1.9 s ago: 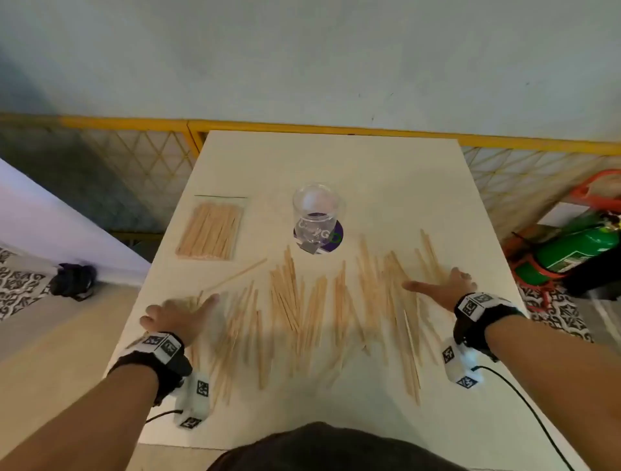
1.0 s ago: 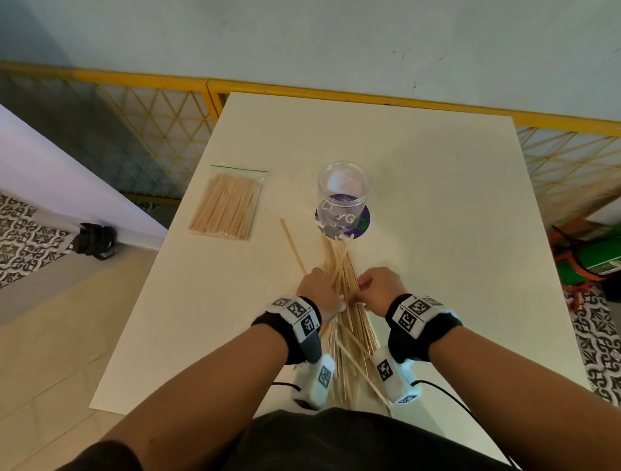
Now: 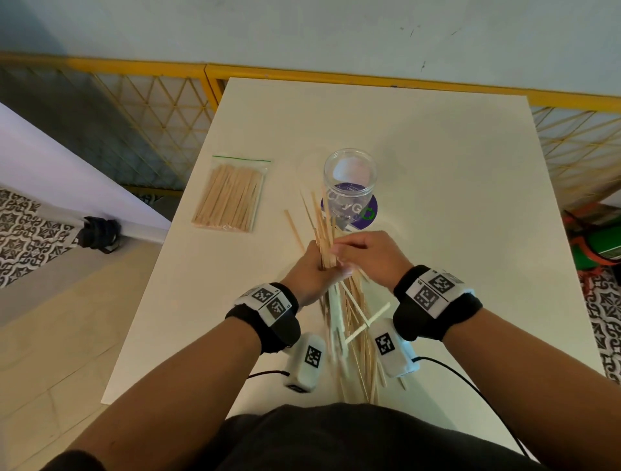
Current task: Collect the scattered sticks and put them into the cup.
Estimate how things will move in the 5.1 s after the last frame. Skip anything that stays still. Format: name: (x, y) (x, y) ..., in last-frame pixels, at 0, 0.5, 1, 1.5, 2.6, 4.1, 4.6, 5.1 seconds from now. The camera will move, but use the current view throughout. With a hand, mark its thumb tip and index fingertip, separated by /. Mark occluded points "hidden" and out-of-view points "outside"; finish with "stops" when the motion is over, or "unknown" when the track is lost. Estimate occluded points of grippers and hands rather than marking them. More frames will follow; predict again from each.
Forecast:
large bunch of thin wooden sticks: (329, 262) (298, 261) (292, 260) (289, 239) (266, 151) (271, 162) (273, 153) hidden
few thin wooden sticks: hidden (352, 279) (359, 261) (345, 260) (356, 119) (361, 145) (351, 181) hidden
left hand: (355, 267)/(348, 250) (308, 242)/(304, 245) (297, 250)/(304, 242) (294, 217)/(295, 230) (275, 124)/(277, 128) (278, 130)/(278, 134) (282, 130)/(283, 133) unknown
right hand: (334, 247)/(329, 244) (348, 305)/(397, 288) (353, 274)/(367, 262) (360, 266)/(358, 252) (355, 117)/(342, 121) (361, 139)/(356, 147) (344, 174)/(358, 153) unknown

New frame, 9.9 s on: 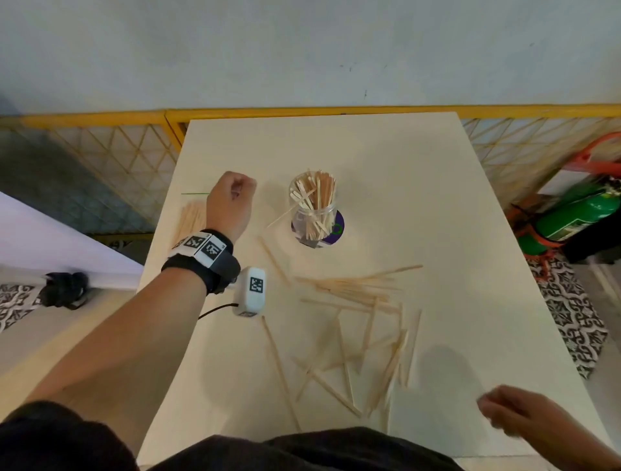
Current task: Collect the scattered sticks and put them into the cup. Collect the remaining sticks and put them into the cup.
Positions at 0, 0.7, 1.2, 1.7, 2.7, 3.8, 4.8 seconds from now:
small bunch of thin wooden sticks: (315, 374) (315, 374) (315, 374) (326, 365) (304, 327) (297, 319) (257, 348)
medium bunch of thin wooden sticks: (354, 287) (348, 287) (348, 264) (388, 348) (391, 332) (380, 328) (337, 293)

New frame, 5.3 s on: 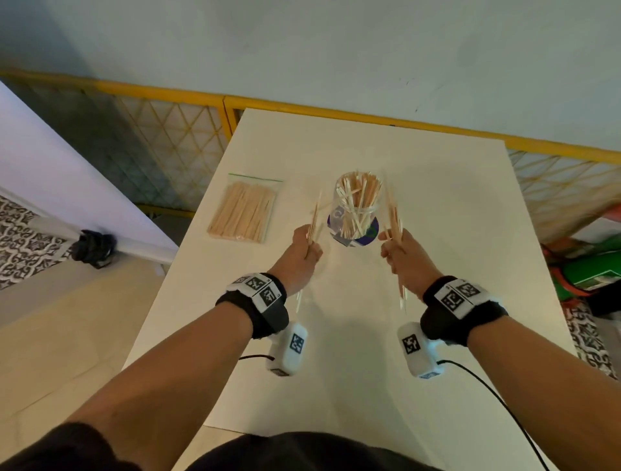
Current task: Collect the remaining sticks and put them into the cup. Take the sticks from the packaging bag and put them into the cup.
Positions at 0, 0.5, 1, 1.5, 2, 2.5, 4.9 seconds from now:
small bunch of thin wooden sticks: (310, 243) (317, 152) (373, 107) (359, 153) (343, 162) (343, 171) hidden
medium bunch of thin wooden sticks: (396, 238) (415, 118) (414, 126) (388, 149) (388, 147) (386, 168) hidden
left hand: (318, 246)/(313, 232) (326, 143)/(322, 162) (386, 104)/(379, 132) (368, 148)/(368, 162) (358, 164)/(355, 172) (351, 178)/(344, 178) unknown
right hand: (389, 244)/(380, 243) (402, 117)/(399, 126) (396, 140)/(392, 145) (375, 160)/(368, 163) (376, 147)/(371, 159) (365, 185)/(375, 186) unknown

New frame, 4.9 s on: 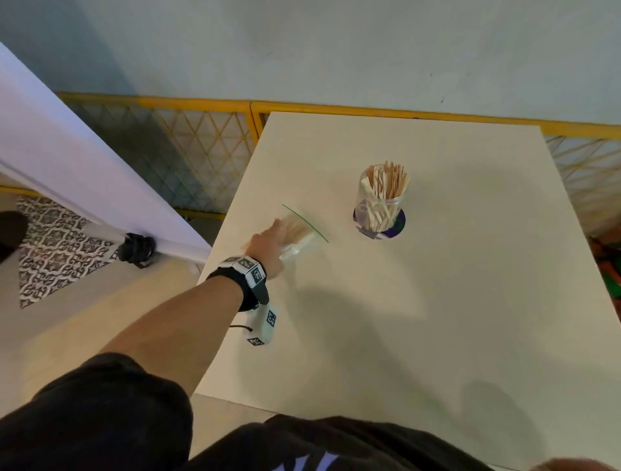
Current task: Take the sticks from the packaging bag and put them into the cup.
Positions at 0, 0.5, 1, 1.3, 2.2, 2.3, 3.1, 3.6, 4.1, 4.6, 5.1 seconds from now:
clear zip bag of sticks: hidden (366, 261) (388, 280) (393, 301) (407, 293) (408, 294) (385, 282) (369, 258) (350, 282) (344, 267) (345, 260)
thick bundle of flat wooden sticks: hidden hidden hidden hidden hidden hidden hidden hidden hidden (359, 259) (370, 227)

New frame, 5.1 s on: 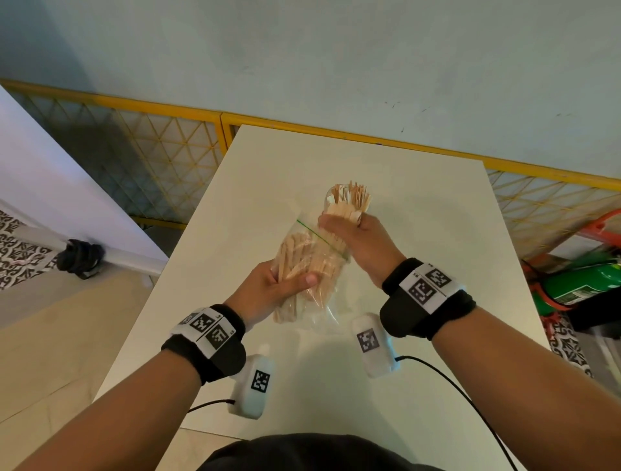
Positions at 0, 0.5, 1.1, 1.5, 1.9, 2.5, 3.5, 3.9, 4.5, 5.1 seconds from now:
clear zip bag of sticks: (309, 274) (309, 266) (309, 236) (292, 225) (286, 220) (290, 213) (287, 215) (287, 208) (286, 210) (288, 217)
thick bundle of flat wooden sticks: (333, 243) (339, 224) (363, 139) (382, 101) (358, 158) (350, 173) (342, 185) (334, 191) stops
left hand: (316, 275)/(321, 268) (315, 266)/(319, 261) (310, 237)/(315, 240) (298, 223)/(300, 226) (289, 220)/(292, 223) (294, 213)/(296, 213) (292, 214)/(294, 218) (292, 208)/(293, 215) (291, 210)/(292, 214) (302, 226)/(305, 219)
right hand: (321, 220)/(317, 228) (321, 211)/(322, 213) (362, 125)/(360, 139) (380, 97)/(383, 108) (352, 155)/(359, 172) (345, 172)/(356, 185) (329, 187)/(348, 188) (334, 165)/(346, 152) (325, 179)/(324, 165) (296, 190)/(295, 183)

